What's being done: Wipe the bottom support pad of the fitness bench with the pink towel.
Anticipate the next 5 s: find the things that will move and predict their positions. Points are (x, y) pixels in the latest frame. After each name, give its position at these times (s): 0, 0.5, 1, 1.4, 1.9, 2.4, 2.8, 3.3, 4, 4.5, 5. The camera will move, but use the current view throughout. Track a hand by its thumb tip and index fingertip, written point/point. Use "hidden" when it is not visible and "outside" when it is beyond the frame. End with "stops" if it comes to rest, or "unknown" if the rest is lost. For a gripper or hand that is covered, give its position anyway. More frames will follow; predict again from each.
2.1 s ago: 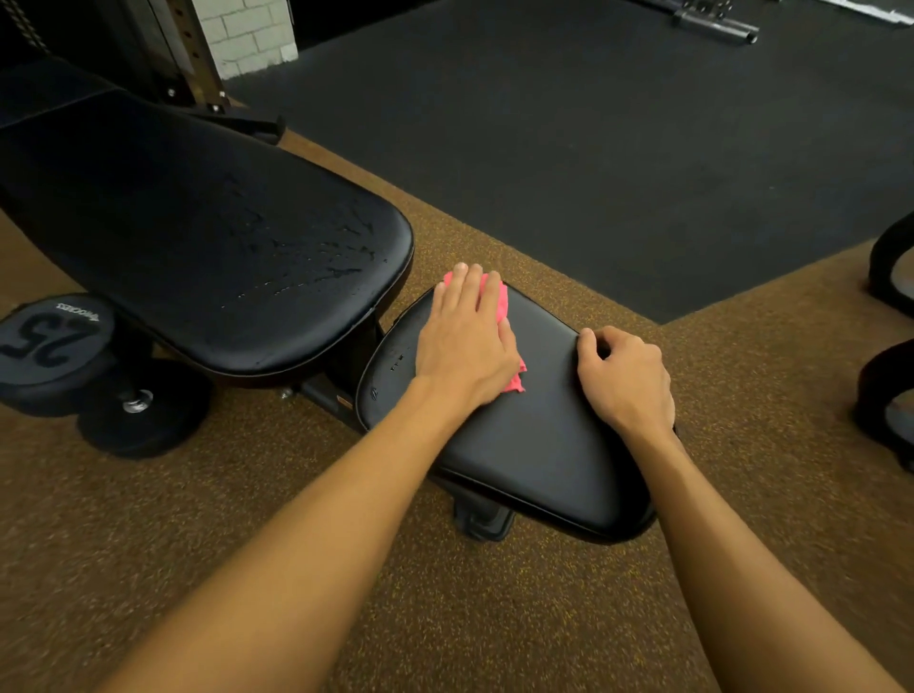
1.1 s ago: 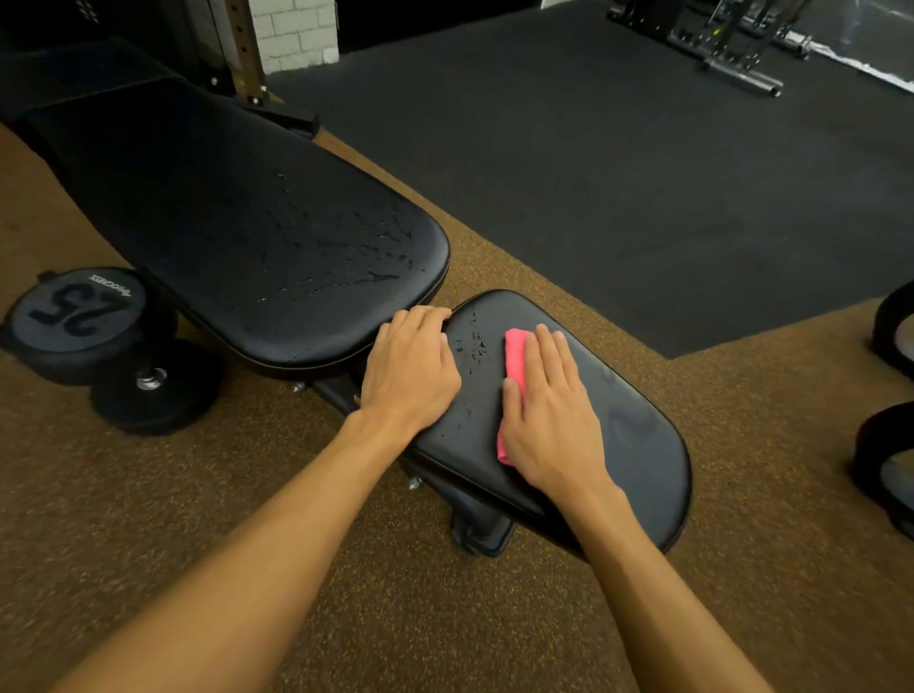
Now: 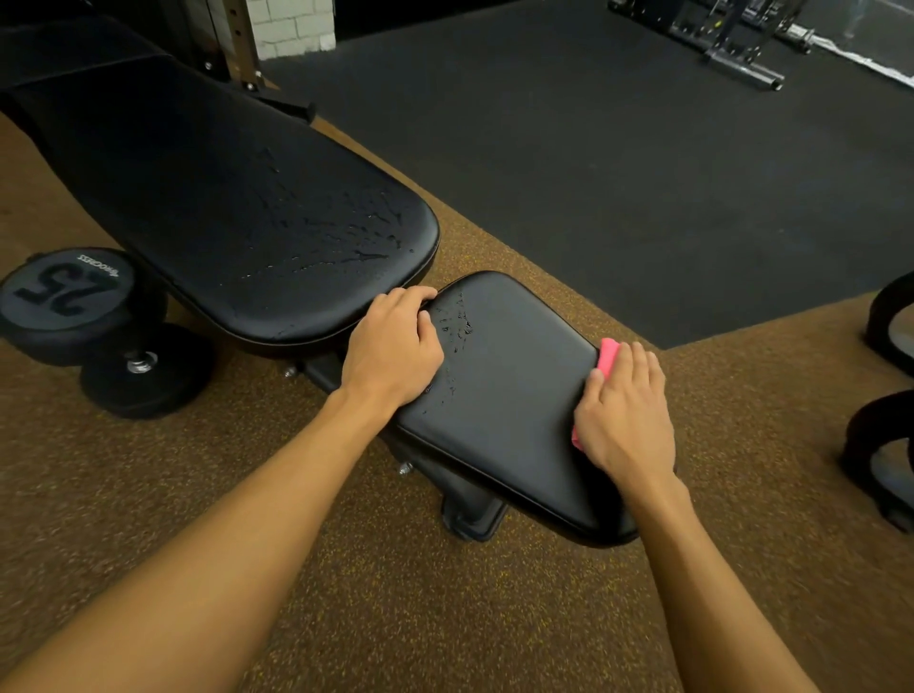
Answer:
pink towel: (604, 389) (527, 344) (512, 332) (497, 364) (489, 363) (472, 358) (483, 344) (478, 350) (448, 402) (447, 410) (459, 433)
left hand: (423, 313)/(431, 289) (416, 317)/(424, 297) (415, 314)/(423, 296) (411, 316)/(418, 300) (408, 318)/(415, 303) (408, 319)/(414, 302) (389, 341)/(396, 321) (382, 351)/(388, 332) (374, 353)/(386, 334) (366, 362)/(380, 345) (365, 364)/(380, 345)
right hand: (603, 371)/(629, 345) (520, 322)/(529, 281) (504, 313)/(500, 272) (486, 352)/(461, 311) (474, 348)/(450, 309) (460, 341)/(438, 302) (473, 319)/(466, 282) (468, 324)/(459, 287) (432, 386)/(403, 346) (434, 399)/(403, 357) (447, 418)/(414, 373)

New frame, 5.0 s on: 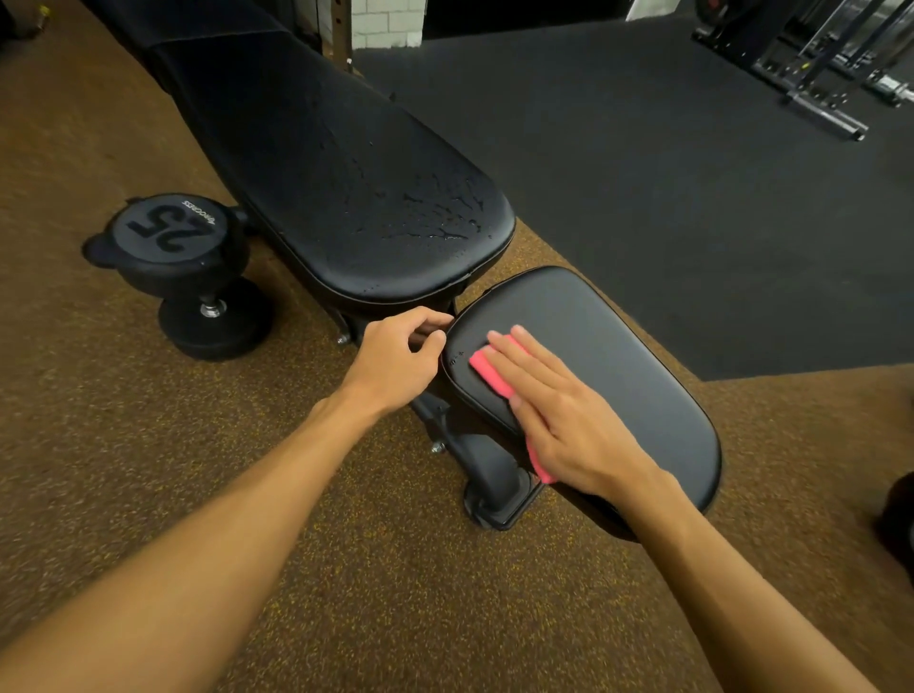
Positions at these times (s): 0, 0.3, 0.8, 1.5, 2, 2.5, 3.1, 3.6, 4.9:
pink towel: (521, 404) (500, 361) (487, 359) (476, 390) (504, 394) (629, 500) (695, 486) (708, 471) (612, 502)
left hand: (437, 331)/(452, 316) (431, 334)/(452, 318) (417, 331)/(448, 325) (414, 315)/(443, 328) (458, 334)/(456, 293) (472, 352)/(466, 306) (476, 355)/(473, 311) (480, 343)/(477, 301) (464, 341)/(474, 310)
right hand: (512, 389)/(487, 343) (492, 339)/(475, 299) (481, 338)/(456, 303) (468, 380)/(437, 346) (493, 378)/(494, 327) (600, 516)/(648, 439) (703, 467)/(723, 430) (719, 441)/(717, 412) (578, 501)/(645, 460)

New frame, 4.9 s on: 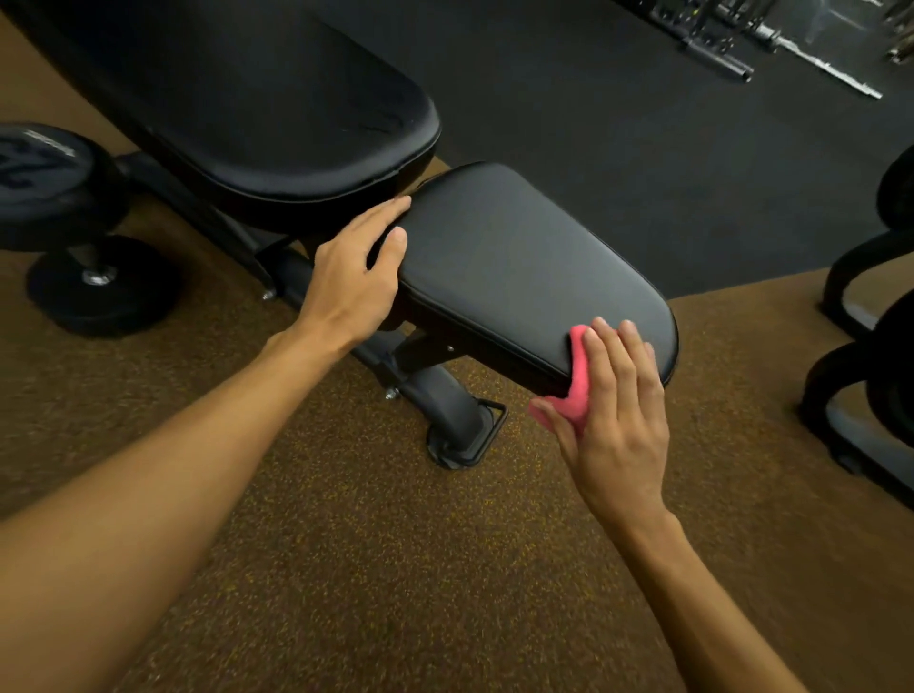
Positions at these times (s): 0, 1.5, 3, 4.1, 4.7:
pink towel: (576, 381) (417, 296) (415, 226) (477, 224) (617, 273)
left hand: (396, 230)/(403, 198) (347, 243)/(370, 228) (402, 190)/(401, 192) (428, 195)/(444, 180) (475, 195)/(462, 154)
right hand: (542, 389)/(604, 329) (398, 315)/(443, 232) (539, 240)/(547, 219) (453, 249)/(454, 197) (612, 280)/(634, 270)

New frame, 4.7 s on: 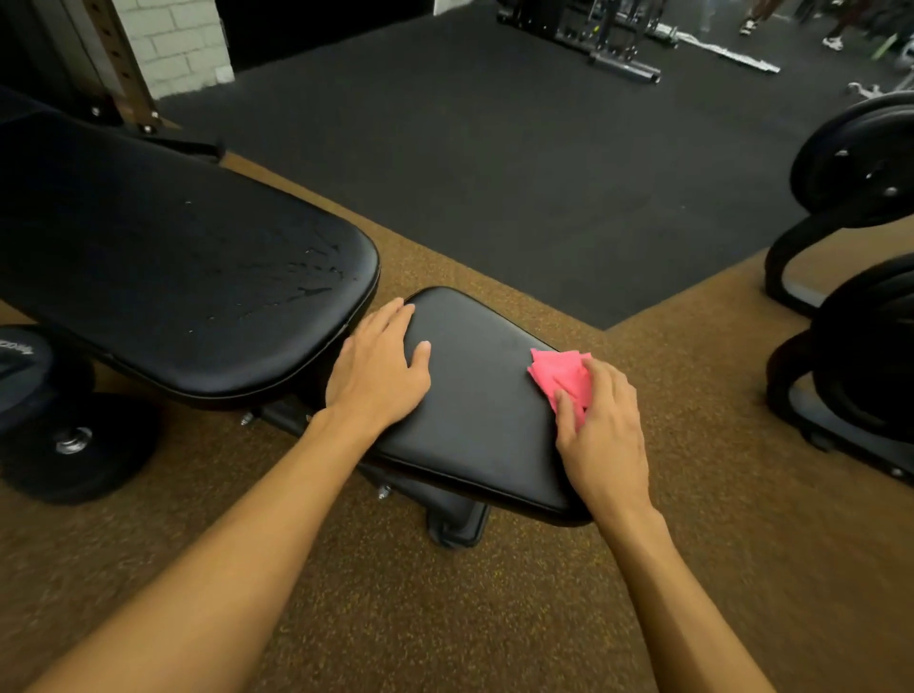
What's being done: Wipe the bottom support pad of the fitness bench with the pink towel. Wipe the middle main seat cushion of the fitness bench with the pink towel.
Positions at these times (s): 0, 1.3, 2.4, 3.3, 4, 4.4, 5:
pink towel: (564, 381) (465, 305) (391, 345) (362, 289) (307, 284) (293, 281) (325, 263)
left hand: (424, 339)/(405, 299) (409, 335)/(395, 302) (314, 336)/(335, 325) (250, 278)/(250, 246) (238, 266)/(230, 237) (241, 265)/(235, 234) (240, 262)/(234, 229)
right hand: (561, 393)/(579, 373) (446, 281)/(458, 310) (391, 362)/(379, 323) (366, 290)/(361, 260) (308, 288)/(304, 265) (291, 285)/(281, 259) (322, 264)/(325, 243)

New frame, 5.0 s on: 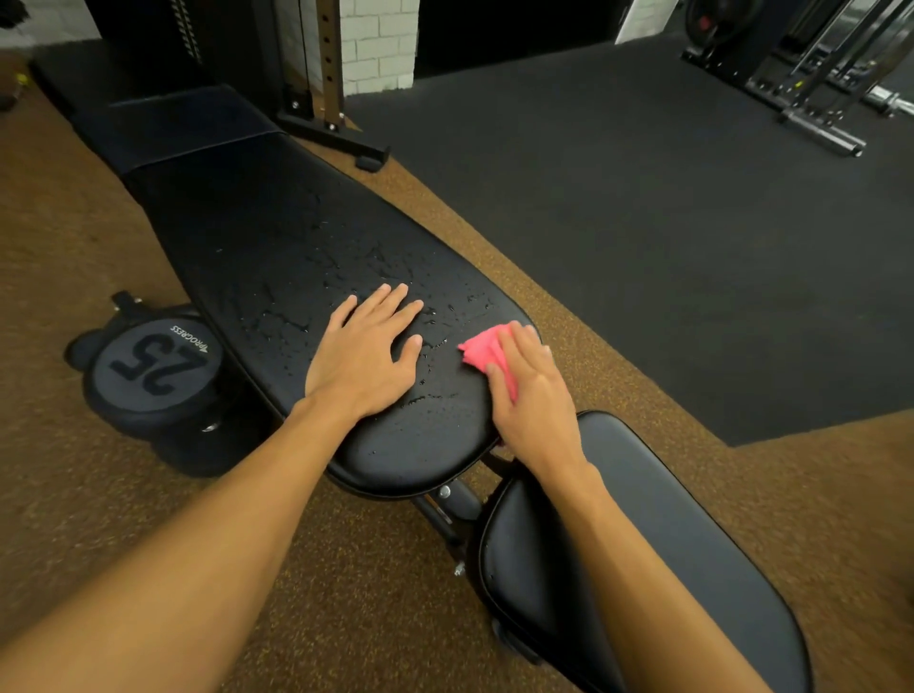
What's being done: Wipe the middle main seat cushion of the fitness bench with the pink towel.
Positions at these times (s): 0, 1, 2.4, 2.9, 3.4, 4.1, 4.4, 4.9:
pink towel: (494, 357) (507, 322) (482, 323) (454, 339) (462, 308) (472, 305) (439, 322) (446, 329)
left hand: (414, 334)/(414, 294) (414, 328)/(414, 289) (396, 323)/(403, 286) (376, 325)/(392, 299) (358, 303)/(350, 268) stops
right hand: (494, 361)/(498, 333) (510, 324)/(516, 308) (466, 310)/(479, 278) (451, 359)/(443, 318) (459, 311)/(458, 283) (479, 311)/(480, 289) (451, 330)/(440, 296) (455, 339)/(443, 303)

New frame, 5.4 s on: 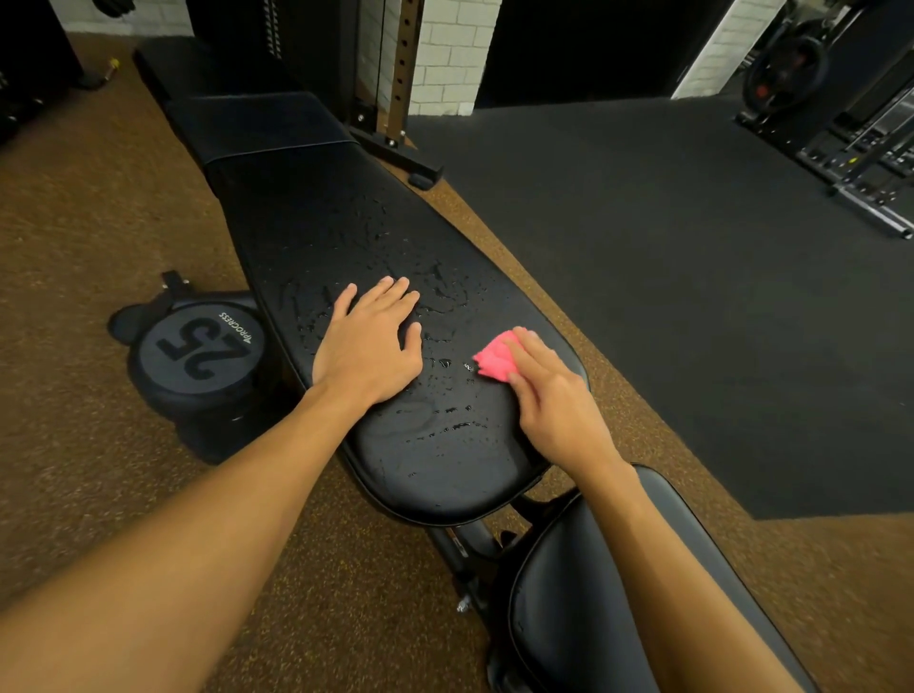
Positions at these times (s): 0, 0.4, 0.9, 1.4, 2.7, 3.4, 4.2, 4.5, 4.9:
pink towel: (503, 361) (474, 361) (481, 367) (488, 383) (497, 400) (497, 398) (474, 357) (467, 388) (486, 388)
left hand: (414, 321)/(409, 285) (412, 323)/(408, 287) (414, 321)/(410, 286) (412, 318)/(408, 283) (410, 321)/(407, 287) (413, 323)/(411, 288) (400, 325)/(412, 297) (386, 321)/(403, 301) (389, 321)/(401, 300)
right hand: (511, 370)/(500, 338) (483, 371)/(476, 333) (493, 377)/(483, 340) (490, 378)/(487, 337) (488, 376)/(494, 344) (491, 376)/(504, 332) (476, 361)/(480, 323) (473, 399)/(469, 362) (473, 371)/(476, 361)

